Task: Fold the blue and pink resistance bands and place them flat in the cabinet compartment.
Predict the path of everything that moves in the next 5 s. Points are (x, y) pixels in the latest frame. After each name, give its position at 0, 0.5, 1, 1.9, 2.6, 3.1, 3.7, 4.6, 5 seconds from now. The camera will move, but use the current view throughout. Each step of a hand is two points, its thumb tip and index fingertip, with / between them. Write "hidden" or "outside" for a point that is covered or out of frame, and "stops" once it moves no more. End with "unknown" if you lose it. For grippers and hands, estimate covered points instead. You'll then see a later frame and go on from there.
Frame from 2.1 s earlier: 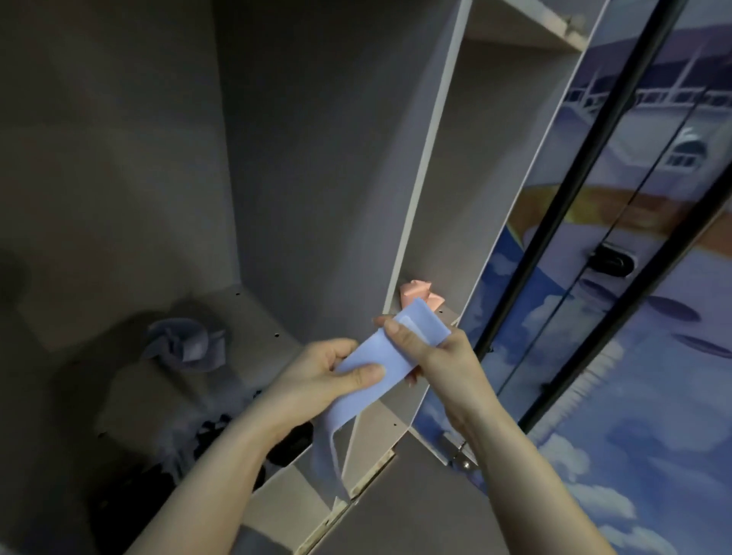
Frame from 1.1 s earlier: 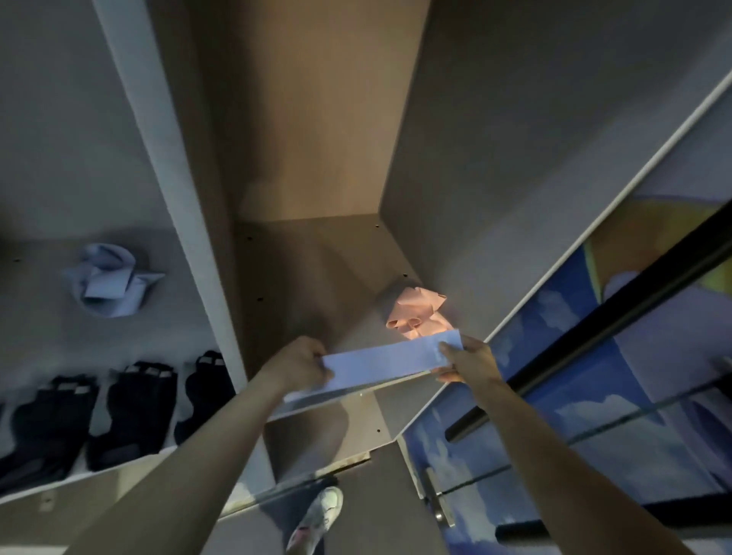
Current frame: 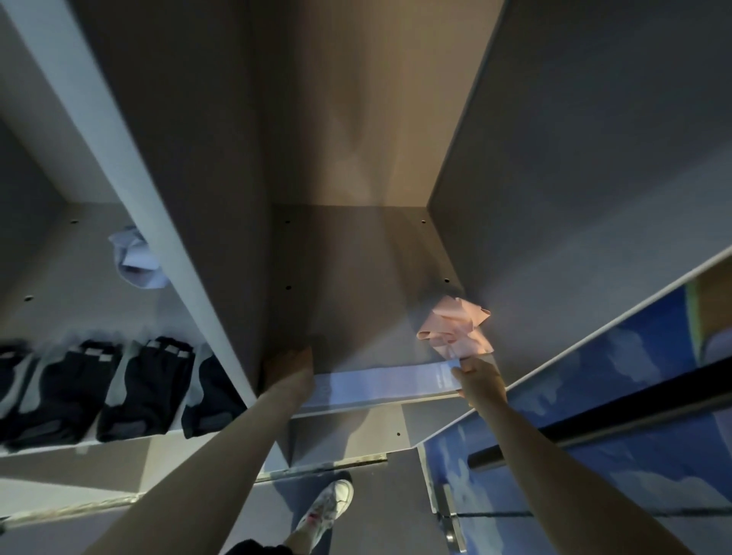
blue resistance band: (377, 385) (345, 390) stops
blue resistance band: (138, 259) (138, 259) (138, 259) (138, 259) (138, 259) (61, 264) (4, 330) outside (10, 303)
left hand: (300, 364)/(304, 353) (338, 348)/(336, 318) (194, 400)/(192, 371) outside outside outside outside outside outside
right hand: (459, 364)/(461, 369) (421, 356)/(424, 331) (256, 409)/(248, 378) outside (128, 282)/(139, 281) outside outside outside outside

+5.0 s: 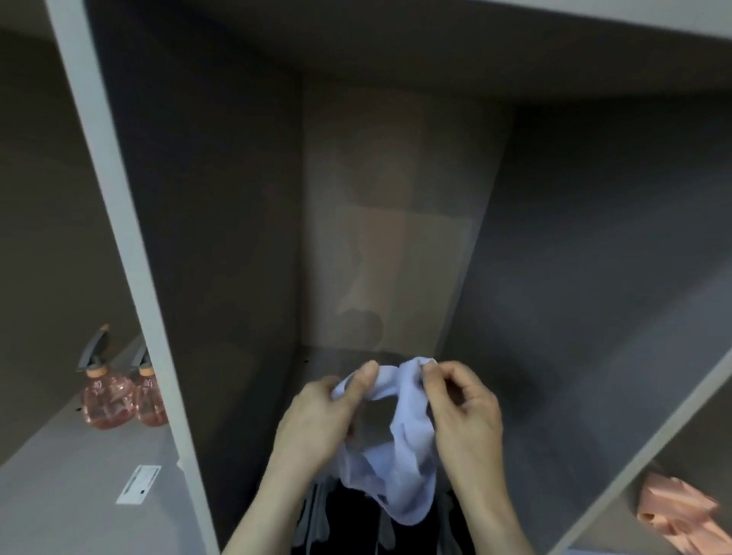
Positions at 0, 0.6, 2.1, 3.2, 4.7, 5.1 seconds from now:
blue resistance band: (403, 441) (379, 416) (366, 439) (391, 301) (376, 329) (368, 323)
left hand: (377, 359)/(365, 404) (378, 388)/(386, 384) (360, 373)/(367, 390) (401, 228)/(408, 227) (275, 230)/(288, 270) (237, 224)/(254, 262)
right hand: (425, 365)/(420, 384) (416, 378)/(410, 396) (441, 382)/(441, 413) (435, 246)/(434, 244) (551, 278)/(503, 294) (604, 303)/(600, 314)

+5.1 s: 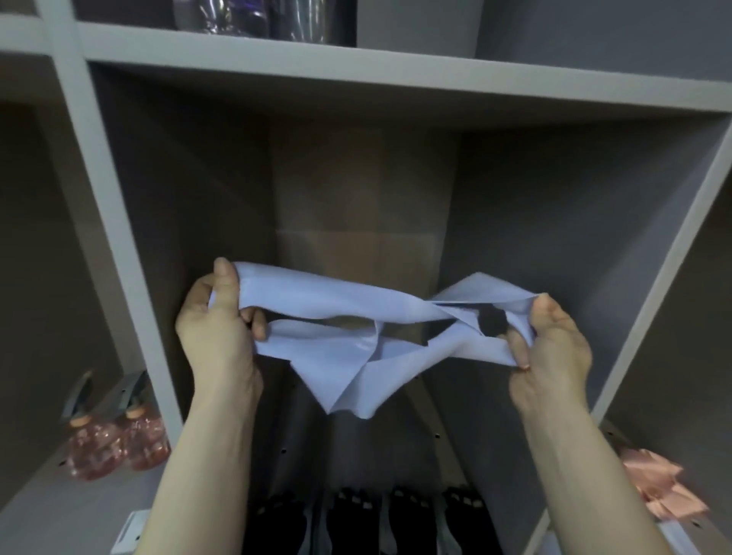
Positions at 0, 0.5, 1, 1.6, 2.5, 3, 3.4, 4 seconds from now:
blue resistance band: (349, 338) (408, 435) (386, 434) (394, 348) (366, 429) (352, 426) (386, 439) (370, 415)
blue resistance band marked 20: hidden hidden hidden hidden (432, 438) (424, 401) (420, 347) (448, 425)
left hand: (222, 259)/(241, 290) (443, 401)/(411, 387) (398, 358)/(405, 368) (363, 335)/(356, 364) (402, 358)/(397, 353) (388, 351)/(390, 350) (441, 394)/(431, 390) (375, 328)/(380, 354)
right hand: (540, 294)/(536, 304) (466, 285)/(454, 283) (412, 414)/(401, 355) (483, 326)/(492, 358) (415, 332)/(389, 316) (421, 321)/(412, 277) (424, 327)/(431, 266) (422, 342)/(406, 327)

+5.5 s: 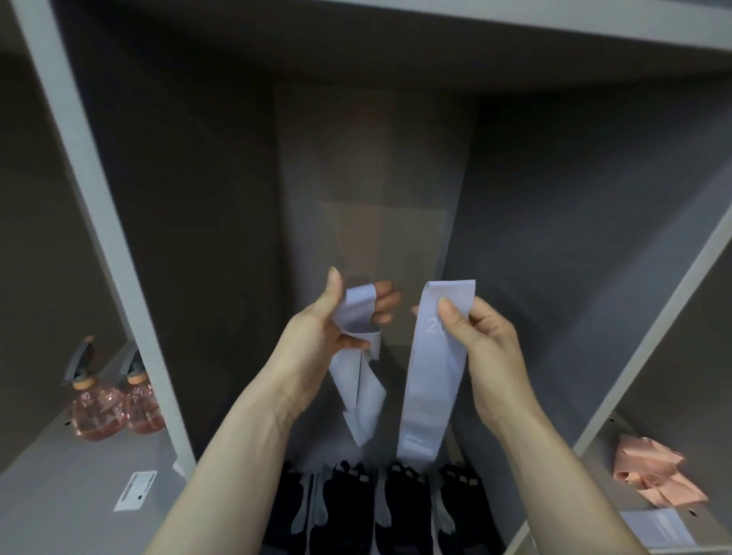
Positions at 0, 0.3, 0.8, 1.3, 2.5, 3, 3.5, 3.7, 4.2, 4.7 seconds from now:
blue resistance band: (357, 372) (364, 358) (351, 391) (368, 374) (353, 362) (371, 366) (391, 374) (393, 376) (428, 291) (444, 307)
blue resistance band marked 20: (435, 372) (408, 398) (401, 391) (398, 413) (392, 368) (414, 378) (388, 458) (390, 467) (422, 354) (451, 361)
left hand: (341, 268)/(385, 287) (333, 260)/(373, 279) (386, 304)/(400, 327) (385, 317)/(378, 311) (369, 299)/(372, 273) (385, 302)/(376, 283) (402, 305)/(395, 287) (394, 304)/(383, 288) (369, 368)/(369, 379) (353, 341)/(360, 340)
right hand: (437, 302)/(426, 304) (418, 337)/(395, 322) (398, 330)/(384, 317) (412, 313)/(397, 305) (402, 299)/(391, 292) (413, 294)/(403, 293) (421, 299)/(390, 298) (405, 303)/(392, 299) (465, 217)/(461, 216) (505, 269)/(501, 262)

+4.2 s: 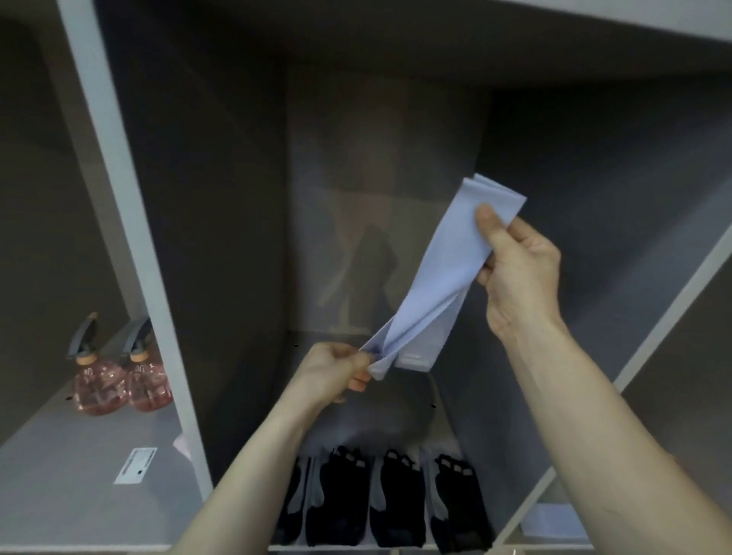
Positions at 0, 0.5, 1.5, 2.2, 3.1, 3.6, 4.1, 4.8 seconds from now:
blue resistance band: (437, 280) (450, 296) (438, 294) (469, 286) (446, 357) (428, 348) (409, 348) (421, 370)
blue resistance band marked 20: (429, 341) (454, 350) (455, 351) hidden hidden hidden hidden hidden
left hand: (374, 354)/(373, 365) (359, 326)/(366, 326) (348, 331)/(358, 332) (388, 333)/(403, 352) (420, 271)/(420, 275) (434, 278)/(428, 269) (407, 278)/(403, 271) (391, 250)/(388, 258)
right hand: (479, 207)/(475, 206) (514, 262)/(510, 255) (513, 246)/(509, 238) (502, 211)/(502, 205) (439, 290)/(430, 287) (426, 301)/(416, 275) (422, 284)/(426, 274) (395, 404)/(389, 396)

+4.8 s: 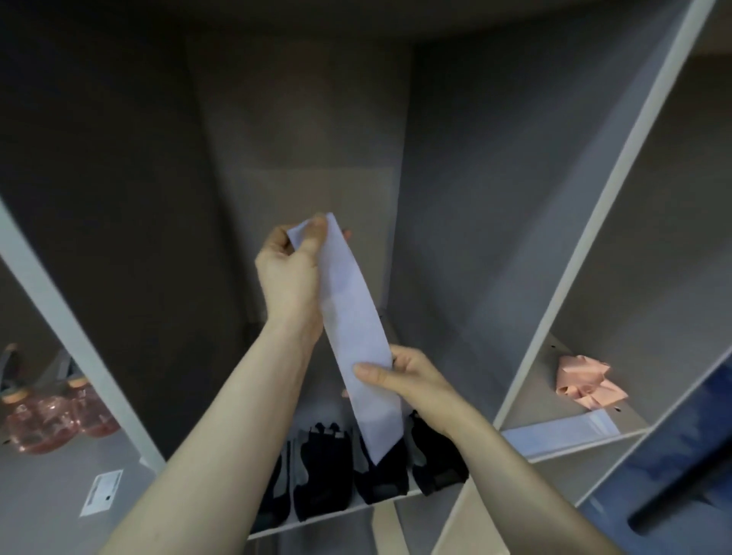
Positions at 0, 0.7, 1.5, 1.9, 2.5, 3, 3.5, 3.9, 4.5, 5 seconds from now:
blue resistance band: (355, 332) (459, 379) (640, 425) (592, 420) (574, 427) (591, 423) stops
pink resistance band: (587, 381) (587, 381) (587, 381) (587, 381) (587, 381) (580, 381) (575, 323) (568, 321) (602, 292) (700, 313)
left hand: (323, 220)/(321, 229) (346, 319)/(351, 321) (547, 422)/(550, 422) (502, 418)/(489, 415) (488, 432)/(480, 430) (520, 392)/(506, 379) (566, 328)/(558, 324) (541, 321)/(539, 313) (571, 273)/(575, 267) (700, 297)/(664, 350)
right hand: (354, 372)/(348, 366) (547, 420)/(544, 409) (674, 409)/(668, 400) (623, 412)/(620, 406) (604, 420)/(609, 420) (593, 393)/(576, 367) (579, 335)/(572, 331) (589, 305)/(590, 301) (650, 288)/(602, 288) outside/(704, 291)

